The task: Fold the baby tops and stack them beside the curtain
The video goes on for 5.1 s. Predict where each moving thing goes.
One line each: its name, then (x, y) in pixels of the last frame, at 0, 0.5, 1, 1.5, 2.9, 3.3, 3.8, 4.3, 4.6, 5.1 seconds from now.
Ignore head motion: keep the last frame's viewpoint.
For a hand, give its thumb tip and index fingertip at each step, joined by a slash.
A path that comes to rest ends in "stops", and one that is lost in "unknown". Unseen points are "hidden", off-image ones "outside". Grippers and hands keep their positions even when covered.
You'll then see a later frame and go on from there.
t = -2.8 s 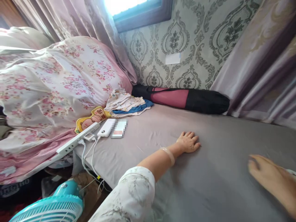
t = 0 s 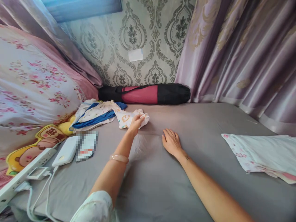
white lion-print baby top: (130, 118) (150, 131) (151, 130) (168, 129) (173, 132) (171, 134) (169, 131) (163, 132) (157, 122) (167, 109)
left hand: (147, 116)/(146, 116) (162, 129)/(164, 128) (155, 124)/(156, 122) (164, 128)/(163, 126) (155, 131)/(157, 127) (154, 126)/(155, 127) (144, 110)/(143, 112) (130, 108)/(129, 108) (128, 91)/(128, 91) (139, 86)/(139, 87)
right hand: (164, 136)/(162, 130) (164, 133)/(158, 129) (168, 130)/(166, 130) (190, 123)/(188, 125) (180, 126)/(180, 126) (185, 133)/(185, 133) (186, 120)/(181, 119) (198, 106)/(198, 107) (200, 88)/(197, 92) (194, 84)/(193, 88)

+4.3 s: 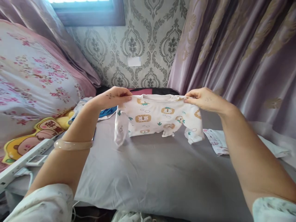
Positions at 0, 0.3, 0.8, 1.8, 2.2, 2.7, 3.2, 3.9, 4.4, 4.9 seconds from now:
white lion-print baby top: (156, 115) (153, 110) (160, 103) (162, 113) (161, 111) (161, 105) (161, 112) (154, 145) (152, 138) (152, 138)
left hand: (132, 100)/(131, 101) (132, 87)/(131, 88) (139, 85)/(139, 86) unknown
right hand: (181, 101)/(182, 103) (182, 89)/(181, 92) (179, 86)/(179, 89) (180, 91)/(181, 94) (184, 92)/(183, 94) (184, 88)/(183, 89) (197, 88)/(197, 89) (168, 121)/(169, 122) (166, 117)/(166, 118) (159, 115)/(158, 116)

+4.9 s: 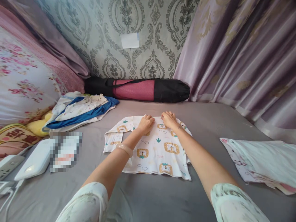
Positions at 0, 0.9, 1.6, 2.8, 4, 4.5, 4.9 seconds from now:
white lion-print baby top: (154, 146) (157, 145) (154, 142) (153, 142) (154, 143) (155, 139) (154, 140)
left hand: (154, 122)/(155, 122) (164, 125)/(166, 124) (177, 129)/(176, 122) (179, 131)/(176, 123) (109, 137)/(103, 138) (110, 138)/(109, 138) (96, 131)/(102, 129)
right hand: (162, 117)/(161, 117) (192, 149)/(197, 150) (211, 130)/(213, 128) (186, 128)/(187, 123) (158, 123)/(161, 117) (130, 122)/(130, 118) (129, 124)/(131, 118)

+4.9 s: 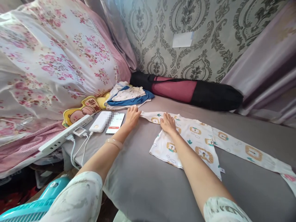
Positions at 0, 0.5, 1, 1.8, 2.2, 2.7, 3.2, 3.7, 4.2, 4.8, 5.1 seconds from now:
white lion-print baby top: (186, 141) (186, 141) (187, 141) (185, 144) (185, 144) (185, 144) (189, 145) (193, 149) (189, 147) stops
left hand: (137, 116)/(140, 115) (136, 115)/(135, 112) (133, 108)/(134, 107) (167, 124)/(170, 120) (175, 134)/(175, 127) (199, 158)/(202, 150) (223, 195)/(215, 191) (229, 191)/(225, 195) (202, 160)/(201, 158) (197, 165)/(189, 146) (196, 173)/(189, 152)
right hand: (162, 119)/(164, 114) (161, 119)/(164, 114) (166, 116)/(164, 113) (176, 125)/(177, 120) (201, 140)/(203, 133) (222, 148)/(216, 141) (223, 148)/(217, 147) (227, 145)/(218, 143) (208, 143)/(204, 134) (198, 148)/(200, 138) (194, 162)/(196, 148)

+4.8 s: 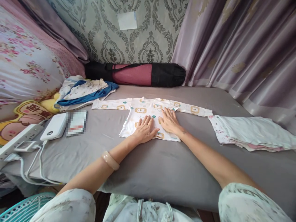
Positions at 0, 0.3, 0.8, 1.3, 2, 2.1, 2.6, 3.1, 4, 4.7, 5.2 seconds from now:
left hand: (158, 129)/(153, 119) (158, 135)/(154, 123) (123, 111)/(125, 109) (125, 108)/(127, 109) (128, 105)/(131, 103) (137, 109)/(140, 107) (143, 113)/(142, 107) (146, 128)/(146, 119) (158, 114)/(161, 110) (172, 106)/(174, 104) (176, 110)/(174, 103)
right hand: (159, 118)/(161, 110) (158, 129)/(159, 119) (137, 129)/(135, 128) (121, 133)/(123, 134) (137, 123)/(131, 122) (150, 116)/(147, 111) unknown

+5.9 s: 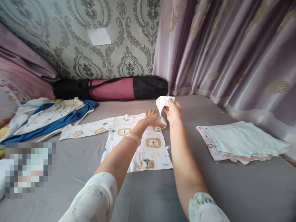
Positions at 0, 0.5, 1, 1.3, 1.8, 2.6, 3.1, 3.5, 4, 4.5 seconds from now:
left hand: (164, 126)/(160, 112) (126, 117)/(127, 119) (127, 119)/(126, 114) (124, 122)/(127, 116) (121, 124)/(123, 118) (131, 123)/(131, 117) (131, 122)/(130, 116) (130, 123)/(127, 117) (129, 124)/(126, 118) (112, 119)/(111, 115)
right hand: (169, 98)/(169, 99) (150, 105)/(149, 104) (131, 118)/(129, 121) (158, 106)/(154, 105) (144, 120)/(149, 114) (134, 123)/(133, 117) (137, 121)/(138, 115) (140, 120)/(143, 114) (146, 118)/(151, 113) (142, 119)/(145, 113)

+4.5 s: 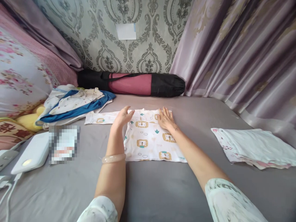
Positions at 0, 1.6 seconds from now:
right hand: (159, 115)/(161, 110) (136, 116)/(137, 111)

